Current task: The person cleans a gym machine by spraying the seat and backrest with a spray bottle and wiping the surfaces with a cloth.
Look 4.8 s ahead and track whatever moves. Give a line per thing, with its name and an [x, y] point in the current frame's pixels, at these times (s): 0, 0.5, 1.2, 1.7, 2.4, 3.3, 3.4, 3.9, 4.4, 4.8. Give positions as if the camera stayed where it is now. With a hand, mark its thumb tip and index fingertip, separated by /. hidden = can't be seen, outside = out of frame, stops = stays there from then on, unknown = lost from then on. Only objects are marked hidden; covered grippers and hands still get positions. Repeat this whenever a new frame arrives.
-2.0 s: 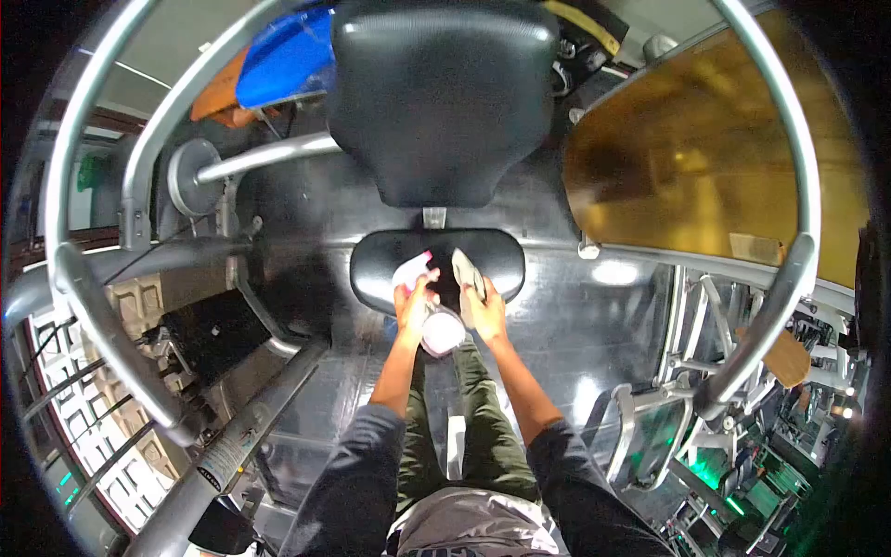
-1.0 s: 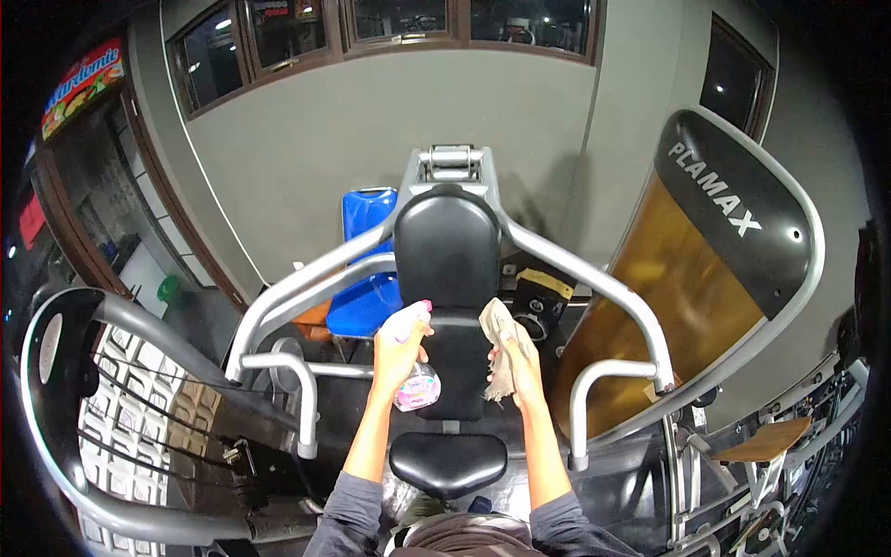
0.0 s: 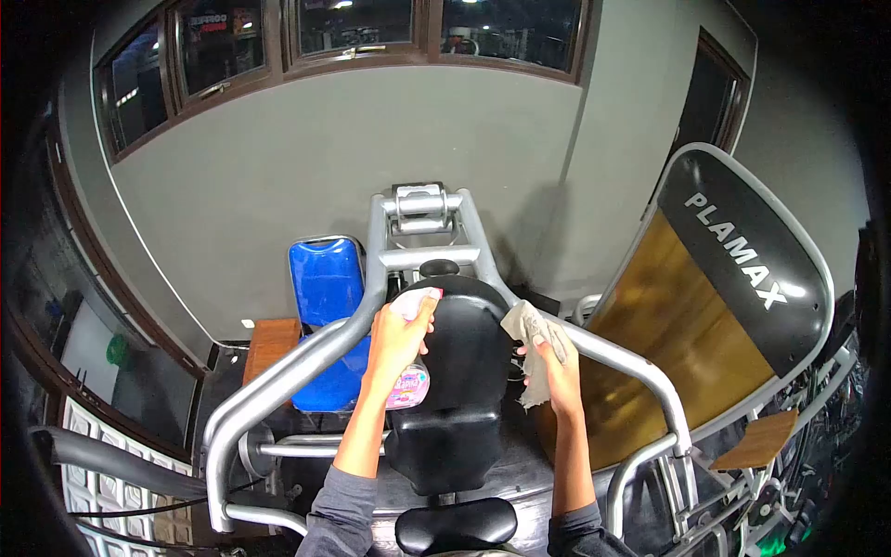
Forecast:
beige cleaning cloth: [533, 345] [533, 315] [460, 274] [478, 279] [494, 282] [503, 301] [519, 315] [515, 310] [517, 310] [516, 336]
left hand: [435, 296]/[433, 307] [434, 308]/[439, 313] [432, 323]/[437, 329] [437, 326]/[441, 324] [442, 328]/[443, 335] stops
right hand: [538, 340]/[535, 321] [542, 303]/[529, 284] [456, 281]/[456, 266] [477, 290]/[475, 272] [487, 286]/[493, 271] [494, 304]/[502, 288] [511, 314]/[520, 303] [505, 312]/[512, 297] [510, 303]/[519, 293] [509, 340]/[519, 324]

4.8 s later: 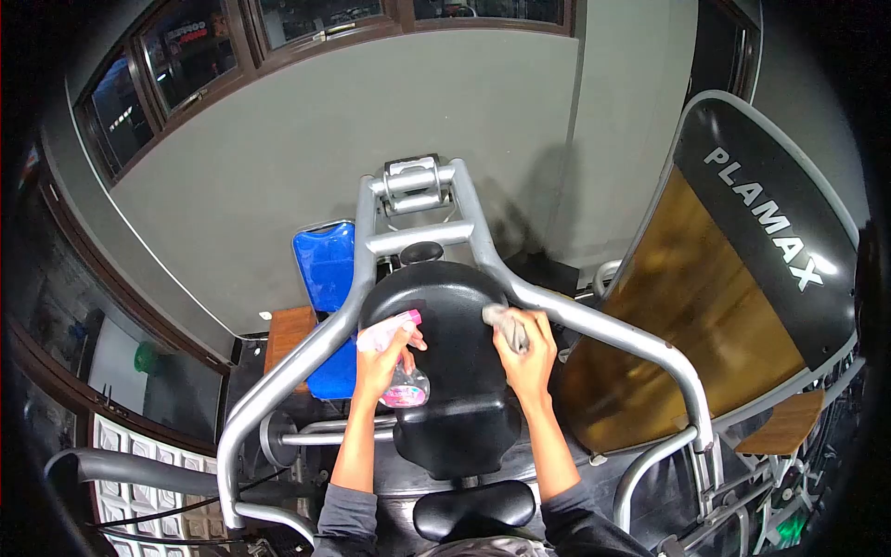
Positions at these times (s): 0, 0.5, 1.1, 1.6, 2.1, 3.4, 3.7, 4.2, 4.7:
pink and white spray bottle: [400, 366] [380, 391] [346, 397] [328, 402] [332, 408] [311, 402] [303, 396] stops
beige cleaning cloth: [507, 327] [489, 339] [456, 340] [428, 345] [405, 345] [376, 291] [357, 297] [363, 294] [398, 359]
left hand: [410, 324]/[419, 335] [392, 342]/[402, 337] [358, 354]/[369, 343] [334, 361]/[347, 353] [339, 368]/[350, 359] [318, 366]/[328, 369] [307, 359]/[316, 361] [309, 358]/[317, 363] [304, 355]/[315, 354]
right hand: [499, 331]/[510, 313] [489, 349]/[491, 332] [458, 354]/[456, 334] [428, 353]/[426, 330] [408, 349]/[402, 327] [373, 301]/[381, 286] [353, 308]/[365, 292] [363, 308]/[370, 287] [363, 368]/[368, 363]

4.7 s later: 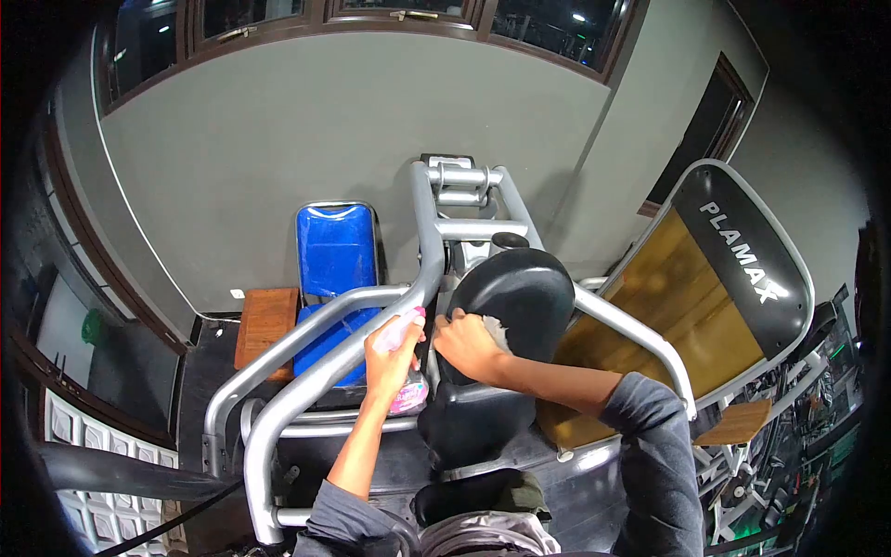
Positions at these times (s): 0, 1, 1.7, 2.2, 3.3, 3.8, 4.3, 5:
pink and white spray bottle: [405, 369] [421, 377] [449, 392] [478, 394] [477, 395] [483, 394] [485, 396] [521, 386]
beige cleaning cloth: [491, 331] [487, 350] [522, 338] [538, 348] [523, 347] [548, 324] [563, 322] [571, 332]
left hand: [419, 320]/[421, 321] [447, 339]/[447, 347] [470, 348]/[468, 339] [497, 348]/[494, 344] [496, 358]/[497, 353] [504, 356]/[503, 352] [506, 359]/[504, 360] [533, 346]/[532, 341]
right hand: [453, 341]/[455, 336] [487, 360]/[485, 341] [519, 343]/[525, 327] [538, 354]/[542, 338] [522, 357]/[528, 339] [542, 332]/[552, 314] [558, 325]/[568, 309] [566, 337]/[574, 322]

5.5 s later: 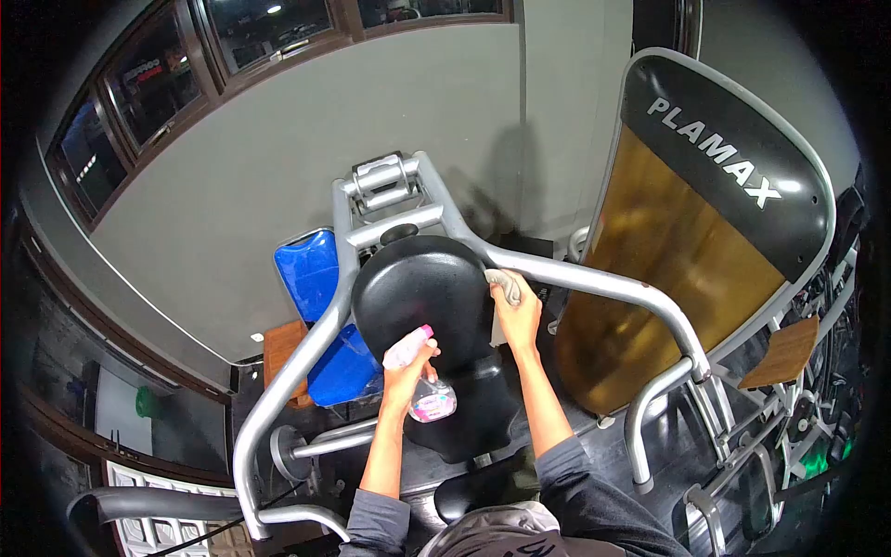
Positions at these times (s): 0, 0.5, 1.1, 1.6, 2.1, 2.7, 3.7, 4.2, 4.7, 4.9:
pink and white spray bottle: [426, 379] [441, 386] [449, 384] [441, 394] [430, 406] [408, 417] [370, 422] [360, 429] [371, 436] [374, 438]
beige cleaning cloth: [503, 292] [507, 306] [509, 315] [509, 337] [503, 338] [493, 322] [459, 329] [439, 348] [425, 349] [425, 338]
left hand: [430, 341]/[430, 337] [445, 354]/[443, 345] [457, 352]/[459, 351] [447, 363]/[448, 364] [434, 376]/[437, 373] [418, 385]/[421, 377] [382, 384]/[389, 381] [367, 388]/[373, 377] [374, 390]/[379, 384] [378, 392]/[382, 389]
right hand: [494, 285]/[503, 272] [500, 298]/[501, 289] [502, 307]/[504, 301] [503, 329]/[508, 323] [498, 337]/[504, 326] [489, 324]/[491, 308] [460, 331]/[456, 317] [442, 350]/[435, 336] [427, 353]/[420, 339] [423, 342]/[420, 326]

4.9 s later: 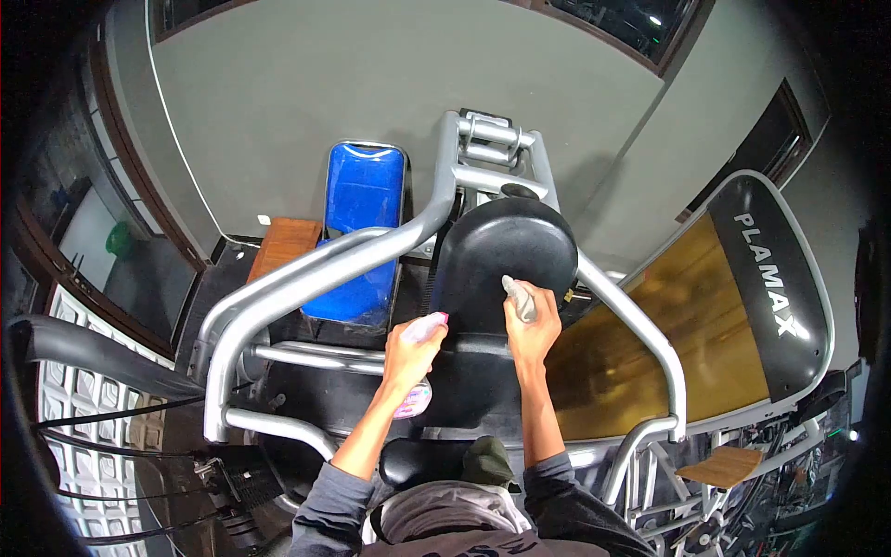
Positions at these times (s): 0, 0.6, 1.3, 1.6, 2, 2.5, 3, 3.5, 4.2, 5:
pink and white spray bottle: [415, 373] [391, 358] [373, 338] [348, 329] [326, 325] [327, 323] [329, 325] [337, 330] [359, 346] [422, 360]
beige cleaning cloth: [518, 297] [502, 286] [450, 310] [447, 308] [465, 312] [456, 297] [461, 300] [458, 345] [439, 358] [474, 357]
left hand: [445, 328]/[444, 326] [423, 316]/[425, 311] [412, 313]/[418, 309] [385, 303]/[393, 297] [364, 307]/[366, 310] [365, 308]/[364, 310] [368, 309]/[366, 312] [376, 324]/[372, 325] [393, 334]/[395, 334] [459, 337]/[462, 336]
right hand: [513, 299]/[521, 284] [499, 292]/[504, 274] [458, 318]/[449, 305] [450, 313]/[444, 306] [432, 322]/[431, 318] [421, 302]/[424, 298] [427, 306]/[430, 303] [451, 351]/[450, 343] [455, 338]/[452, 336] [496, 339]/[490, 338]

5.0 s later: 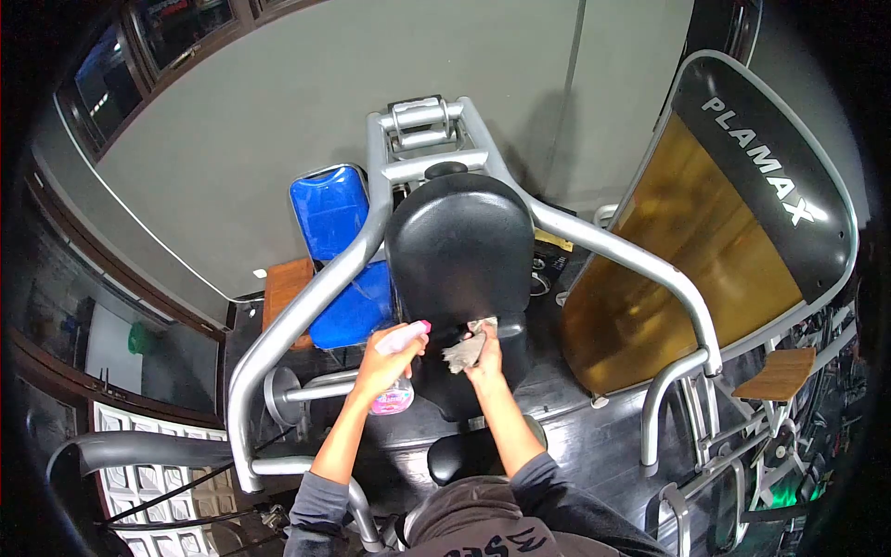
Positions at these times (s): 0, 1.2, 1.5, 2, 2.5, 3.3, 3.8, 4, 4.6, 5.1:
pink and white spray bottle: [394, 373] [414, 365] [405, 367] [394, 356] [383, 351] [384, 353] [396, 367] [418, 388] [471, 382] [459, 396]
beige cleaning cloth: [468, 347] [493, 339] [503, 331] [516, 313] [490, 317] [432, 336] [442, 347] [496, 366] [540, 396] [518, 326]
left hand: [423, 340]/[427, 337] [439, 343]/[432, 352] [432, 340]/[424, 349] [415, 328]/[413, 335] [394, 316]/[396, 318] [399, 314]/[396, 324] [424, 330]/[422, 336] [454, 355]/[453, 355] [495, 346]/[491, 347] [472, 358]/[473, 355]
right hand: [484, 322]/[479, 322] [498, 324]/[506, 323] [508, 319]/[519, 314] [514, 311]/[524, 305] [485, 317]/[495, 307] [437, 342]/[429, 326] [440, 355]/[436, 337] [493, 360]/[496, 345] [543, 381]/[545, 375] [515, 331]/[520, 315]

